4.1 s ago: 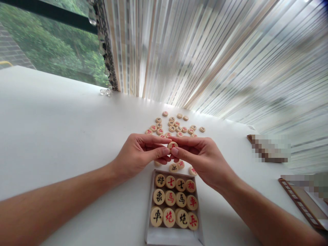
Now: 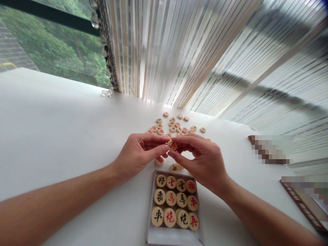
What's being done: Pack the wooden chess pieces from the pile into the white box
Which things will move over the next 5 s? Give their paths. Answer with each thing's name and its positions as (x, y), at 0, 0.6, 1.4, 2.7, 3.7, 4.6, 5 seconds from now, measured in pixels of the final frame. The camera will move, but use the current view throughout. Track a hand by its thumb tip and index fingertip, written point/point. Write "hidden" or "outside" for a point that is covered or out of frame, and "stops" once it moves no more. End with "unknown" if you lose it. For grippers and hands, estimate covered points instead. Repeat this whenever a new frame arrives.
wooden chess piece with red 兵 character: (172, 145) (173, 147) (171, 148) (172, 147) (172, 149) (175, 164) (207, 193)
left hand: (174, 151)/(173, 141) (172, 148)/(173, 143) (176, 155)/(169, 145) (175, 157)/(177, 145) (176, 154)/(172, 146) (180, 169)/(183, 154) (167, 149)/(174, 143)
right hand: (170, 152)/(169, 142) (169, 153)/(170, 145) (167, 159)/(170, 145) (170, 149)/(171, 145) (168, 154)/(167, 145) (173, 178)/(168, 166) (202, 203)/(206, 189)

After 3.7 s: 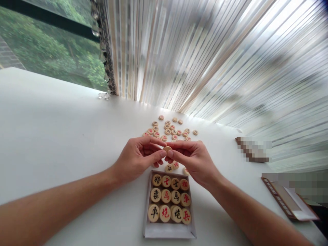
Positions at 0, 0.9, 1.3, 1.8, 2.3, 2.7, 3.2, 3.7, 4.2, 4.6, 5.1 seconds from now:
wooden chess piece with red 兵 character: (168, 150) (170, 162) (197, 186) (198, 217) (189, 217) stops
left hand: (172, 155)/(168, 147) (175, 167)/(178, 154) (163, 150)/(170, 144) (160, 150)/(169, 147) (161, 151)/(168, 148) (161, 151)/(169, 149) (161, 152)/(169, 150) stops
right hand: (165, 155)/(164, 147) (169, 176)/(165, 165) (194, 197)/(197, 185) (196, 227)/(198, 219) (187, 226)/(190, 218) (188, 222)/(191, 219) (189, 226)/(191, 219) (177, 220)/(180, 216) (178, 220)/(182, 216) (179, 222)/(182, 216) (170, 223)/(165, 215)

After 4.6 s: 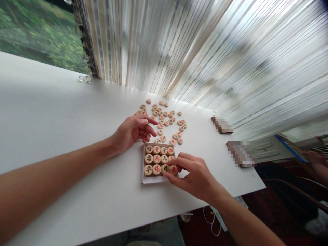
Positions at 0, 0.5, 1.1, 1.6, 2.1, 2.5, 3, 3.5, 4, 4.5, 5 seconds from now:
left hand: (150, 122)/(157, 125) (150, 123)/(157, 125) (150, 122)/(157, 125) (149, 122)/(156, 125) (148, 121)/(156, 124) (131, 105)/(134, 115) (143, 119)/(131, 128) (143, 118)/(126, 125) stops
right hand: (166, 172)/(168, 169) (159, 172)/(155, 170) (154, 174)/(153, 174) (149, 172)/(150, 171) (160, 159)/(163, 152) (179, 115)/(180, 123) (179, 119)/(180, 127) (178, 119)/(179, 128) (181, 116)/(178, 126) stops

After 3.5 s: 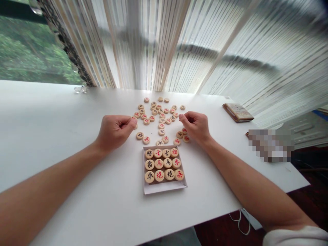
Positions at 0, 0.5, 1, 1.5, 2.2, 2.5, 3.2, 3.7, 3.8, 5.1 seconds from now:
wooden chess piece with black 卒 character: (180, 135) (180, 135) (180, 135) (180, 135) (178, 133) (180, 130) (163, 136) (162, 137) stops
left hand: (137, 121)/(120, 132) (137, 121)/(120, 131) (136, 121)/(120, 132) (137, 121)/(120, 131) (137, 121)/(122, 133) (137, 122)/(122, 133) (160, 139)/(160, 139) (160, 140)/(161, 139) (160, 140)/(161, 138) (163, 147)/(165, 135)
right hand: (180, 115)/(183, 124) (182, 111)/(182, 122) (183, 109)/(181, 121) (183, 110)/(180, 121) (179, 136)/(176, 134) (177, 131)/(180, 130) (164, 138)/(163, 132) (163, 141)/(164, 135) (163, 141)/(164, 135) (160, 151)/(161, 136)

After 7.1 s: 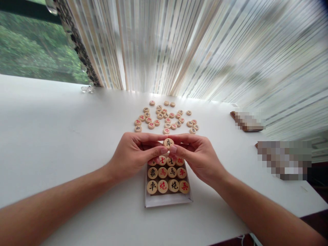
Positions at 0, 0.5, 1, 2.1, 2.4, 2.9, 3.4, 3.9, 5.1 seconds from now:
wooden chess piece with black 卒 character: (169, 143) (171, 149) (172, 150) (168, 147) (167, 144) (169, 145) (170, 149) (172, 154) (171, 156)
left hand: (171, 152)/(173, 140) (169, 156)/(175, 145) (168, 156)/(175, 144) (166, 152)/(169, 142) (167, 151)/(166, 140) (168, 152)/(171, 140) (169, 157)/(173, 139) (168, 160)/(177, 152) (171, 162)/(178, 152)
right hand: (168, 153)/(168, 139) (169, 148)/(171, 148) (166, 161)/(173, 148) (168, 155)/(168, 142) (169, 154)/(169, 137) (167, 154)/(167, 140) (168, 150)/(172, 158) (162, 166)/(170, 159) (164, 162)/(170, 160)

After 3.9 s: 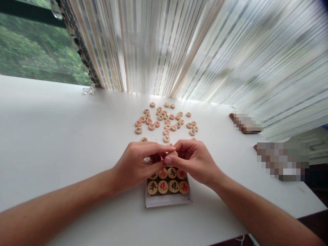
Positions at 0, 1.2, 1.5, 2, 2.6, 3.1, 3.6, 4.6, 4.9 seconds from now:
wooden chess piece with black 卒 character: (172, 154) (172, 156) (172, 156) (170, 153) (171, 161) (155, 209) (151, 202) (150, 198) (151, 198)
left hand: (169, 161)/(177, 153) (171, 163)/(178, 153) (172, 163)/(177, 152) (166, 154)/(168, 154) (154, 145)/(163, 146) (152, 144)/(161, 147) (152, 146)/(161, 148) stops
right hand: (162, 166)/(170, 160) (165, 163)/(171, 161) (167, 162)/(170, 159) (170, 157)/(164, 151) (167, 169)/(168, 163) (157, 216)/(155, 214) (154, 206)/(155, 212) (154, 203)/(154, 211) (155, 208)/(157, 213)

